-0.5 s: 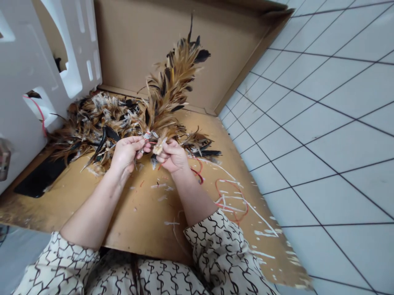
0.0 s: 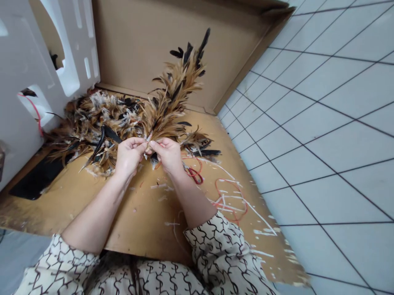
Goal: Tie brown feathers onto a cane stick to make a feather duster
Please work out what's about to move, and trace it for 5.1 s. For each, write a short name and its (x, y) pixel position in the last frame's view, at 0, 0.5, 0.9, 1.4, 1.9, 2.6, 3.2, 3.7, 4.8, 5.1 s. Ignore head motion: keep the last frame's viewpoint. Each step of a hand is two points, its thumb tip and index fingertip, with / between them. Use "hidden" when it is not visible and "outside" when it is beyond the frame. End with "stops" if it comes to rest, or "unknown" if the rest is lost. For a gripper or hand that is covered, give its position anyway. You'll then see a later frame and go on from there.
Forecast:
feather duster on a cane stick: (166, 108) (167, 105) (169, 107) (164, 105) (179, 129) (189, 131) (194, 132) (171, 146) (145, 101) (151, 97)
red string: (158, 166) (158, 166) (158, 166) (146, 146) (186, 163) (203, 167) (185, 183) (188, 160) (160, 153) (178, 164)
tuft of brown feathers: hidden hidden hidden hidden hidden hidden hidden hidden (199, 149) (138, 147)
left hand: (152, 143)/(147, 142) (157, 143)/(147, 143) (155, 146)/(147, 145) (141, 141)/(138, 140) (140, 155)/(146, 151) (146, 156)/(152, 145) (148, 159)/(154, 150) (140, 158)/(143, 156) (112, 146)/(108, 140) (121, 144)/(116, 140)
right hand: (147, 140)/(152, 145) (149, 140)/(154, 146) (145, 141)/(154, 148) (149, 148)/(148, 153) (148, 148)/(147, 152) (154, 145)/(155, 148) (155, 142)/(154, 143) (191, 132)/(188, 125) (199, 147)/(196, 145) (143, 152)/(137, 144)

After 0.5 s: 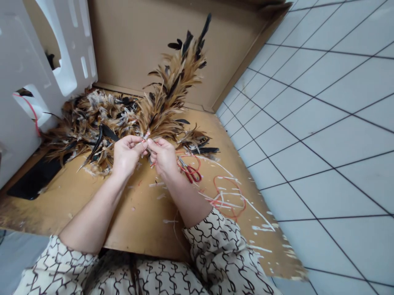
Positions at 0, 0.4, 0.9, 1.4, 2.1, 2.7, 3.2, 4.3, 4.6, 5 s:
feather duster on a cane stick: (164, 102) (166, 104) (160, 102) (176, 127) (186, 129) (192, 129) (169, 144) (141, 98) (147, 94) (158, 103)
red string: (153, 165) (153, 165) (143, 144) (183, 160) (200, 163) (182, 179) (185, 157) (157, 150) (175, 161) (170, 163)
tuft of brown feathers: hidden hidden hidden hidden hidden hidden hidden (197, 146) (136, 145) (143, 140)
left hand: (154, 141)/(144, 140) (152, 144)/(144, 142) (139, 138)/(135, 138) (138, 153)/(144, 149) (144, 154)/(150, 143) (146, 156)/(152, 148) (138, 156)/(141, 154) (109, 144)/(105, 138) (118, 142)/(113, 138) (135, 145)/(128, 142)
right hand: (146, 138)/(151, 144) (143, 139)/(151, 146) (147, 146)/(145, 151) (146, 146)/(144, 150) (152, 143)/(153, 145) (153, 139)/(151, 140) (188, 129)/(185, 122) (197, 144)/(194, 142) (141, 150)/(135, 143) (132, 148)/(129, 153)

